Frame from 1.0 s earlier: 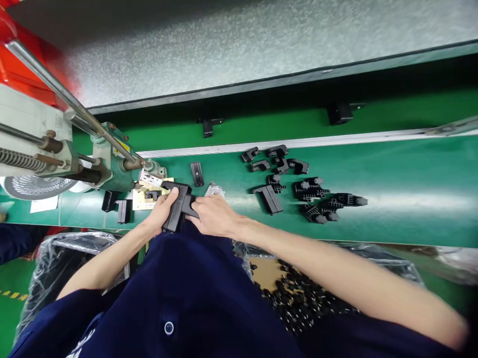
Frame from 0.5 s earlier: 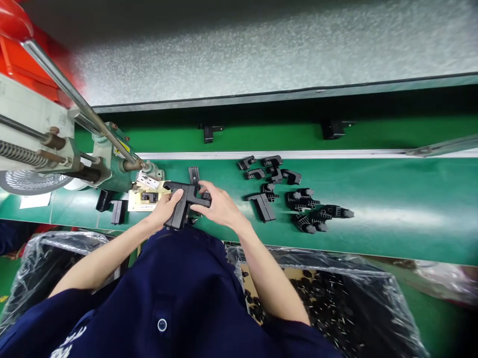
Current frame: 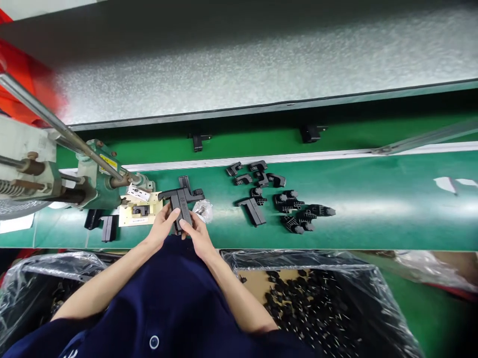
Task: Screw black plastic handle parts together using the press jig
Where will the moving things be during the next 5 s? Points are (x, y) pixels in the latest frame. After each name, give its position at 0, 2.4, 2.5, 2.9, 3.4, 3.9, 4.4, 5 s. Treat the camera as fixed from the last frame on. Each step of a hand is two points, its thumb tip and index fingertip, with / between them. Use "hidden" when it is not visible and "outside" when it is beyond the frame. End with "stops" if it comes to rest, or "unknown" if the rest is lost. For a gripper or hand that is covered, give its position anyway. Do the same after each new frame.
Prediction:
black plastic handle assembly: (180, 207) (170, 225) (170, 225) (170, 225) (170, 225) (170, 225) (170, 221) (225, 209)
black L-shaped Bosch handle housing: (110, 227) (104, 225) (102, 228) (100, 247) (107, 258) (107, 235) (112, 230) (112, 230)
left hand: (180, 208)/(180, 206) (110, 227)/(108, 228) (110, 230)/(109, 232) (103, 246)/(108, 247) (109, 257)/(113, 259) (115, 238)/(107, 238) (140, 240)/(143, 238) (178, 221)/(174, 216)

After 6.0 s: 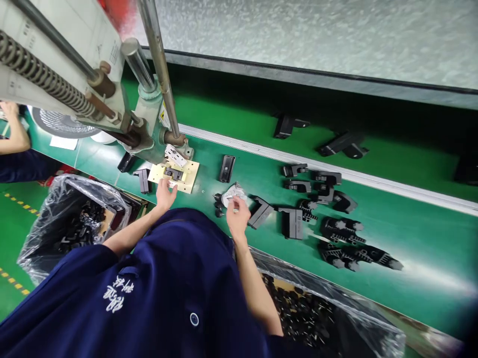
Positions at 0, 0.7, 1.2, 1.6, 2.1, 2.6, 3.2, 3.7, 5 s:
left hand: (176, 185)/(173, 178) (178, 177)/(167, 168) (178, 177)/(170, 171) (178, 179)/(176, 180) (170, 188)/(170, 188) (161, 201)/(161, 199) (158, 207)/(159, 206) (158, 209)/(159, 208) (155, 213)/(154, 214)
right hand: (231, 200)/(230, 196) (206, 201)/(203, 200) (202, 199)/(199, 198) (199, 197)/(197, 196) (204, 193)/(202, 190) (199, 194)/(202, 193) (201, 195)/(203, 194) (200, 196)/(201, 197) (196, 198)/(195, 197)

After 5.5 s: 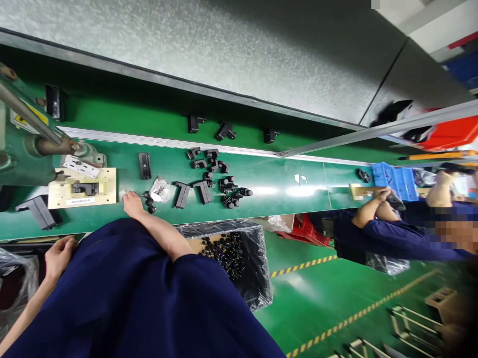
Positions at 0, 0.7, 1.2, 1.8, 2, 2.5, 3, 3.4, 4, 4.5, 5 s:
left hand: (73, 239)/(73, 240) (71, 230)/(73, 234) (72, 241)/(71, 242) (73, 242)/(73, 243) (74, 237)/(72, 242) (71, 233)/(72, 237) (75, 231)/(75, 231) (100, 211)/(97, 209) (95, 202)/(96, 204) (88, 203)/(90, 212) (78, 207)/(83, 211)
right hand: (124, 200)/(123, 199) (124, 195)/(122, 196) (123, 201)/(124, 198) (123, 201)/(124, 199) (122, 201)/(123, 198) (119, 198)/(120, 194) (119, 199)/(116, 196) (97, 207)/(90, 205) (95, 205)/(90, 208) (92, 205)/(91, 209) (79, 206)/(88, 211)

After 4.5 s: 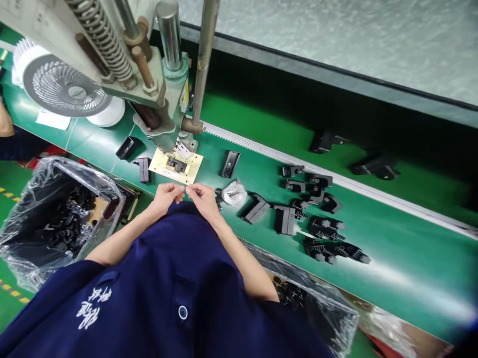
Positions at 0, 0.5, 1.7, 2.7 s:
small metal pin: (185, 188) (179, 187) (169, 180) (164, 176)
left hand: (186, 185)/(182, 192) (179, 184)/(178, 188) (166, 181)/(165, 183) (161, 176)/(162, 178)
right hand: (187, 188)/(183, 190) (178, 184)/(180, 190) (166, 179)/(169, 183) (165, 174)/(169, 178)

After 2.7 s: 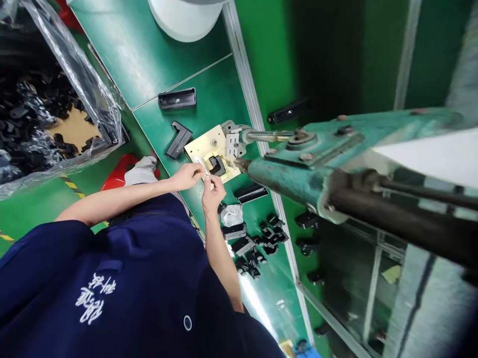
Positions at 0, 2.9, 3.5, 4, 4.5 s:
small black plastic handle insert: (217, 165) hidden hidden (223, 169) (225, 170)
left hand: (202, 174)/(201, 178) (232, 164)/(233, 167) (229, 166)/(226, 169) (209, 150)/(215, 153) (210, 158)/(217, 157)

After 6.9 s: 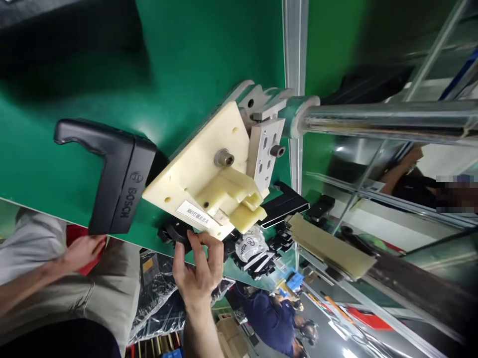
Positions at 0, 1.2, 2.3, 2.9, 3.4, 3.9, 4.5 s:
small black plastic handle insert: (179, 233) (174, 234) (174, 234) (174, 234) (174, 234) (174, 234) (239, 260)
small metal pin: hidden hidden (162, 298) (172, 299) (175, 309) (170, 285) hidden
left hand: (106, 248)/(112, 243) (114, 259)/(121, 254) (161, 295)/(162, 311) (165, 290)/(163, 306) (171, 306)/(173, 322) (156, 293)/(156, 308) (150, 309)/(157, 324)
right hand: (184, 241)/(187, 233) (212, 239)/(218, 222) (168, 301)/(158, 295) (174, 308)/(170, 306) (180, 316)/(171, 309) (179, 272)/(181, 265) (238, 266)/(250, 258)

